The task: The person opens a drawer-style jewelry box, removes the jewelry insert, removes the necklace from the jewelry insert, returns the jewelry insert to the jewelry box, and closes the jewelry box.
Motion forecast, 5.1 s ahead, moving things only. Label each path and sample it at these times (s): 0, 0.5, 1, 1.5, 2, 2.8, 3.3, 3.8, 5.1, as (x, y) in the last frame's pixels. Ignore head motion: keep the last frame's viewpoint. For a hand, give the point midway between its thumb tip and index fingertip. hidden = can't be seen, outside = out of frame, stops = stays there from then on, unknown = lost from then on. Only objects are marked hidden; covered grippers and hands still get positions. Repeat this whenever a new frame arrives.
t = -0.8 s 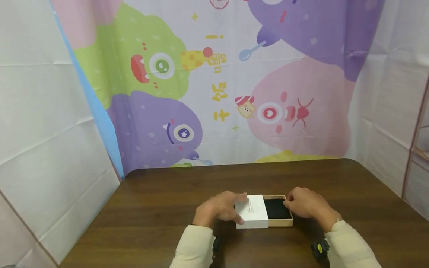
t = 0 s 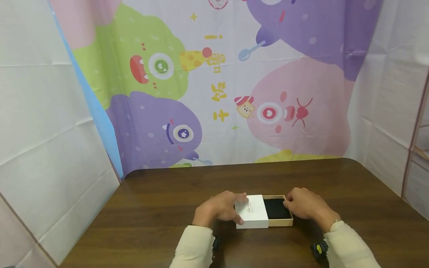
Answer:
right hand: (281, 203) (280, 203) (279, 203) (278, 203) (277, 203) (275, 203) (275, 203) (273, 203) (268, 203)

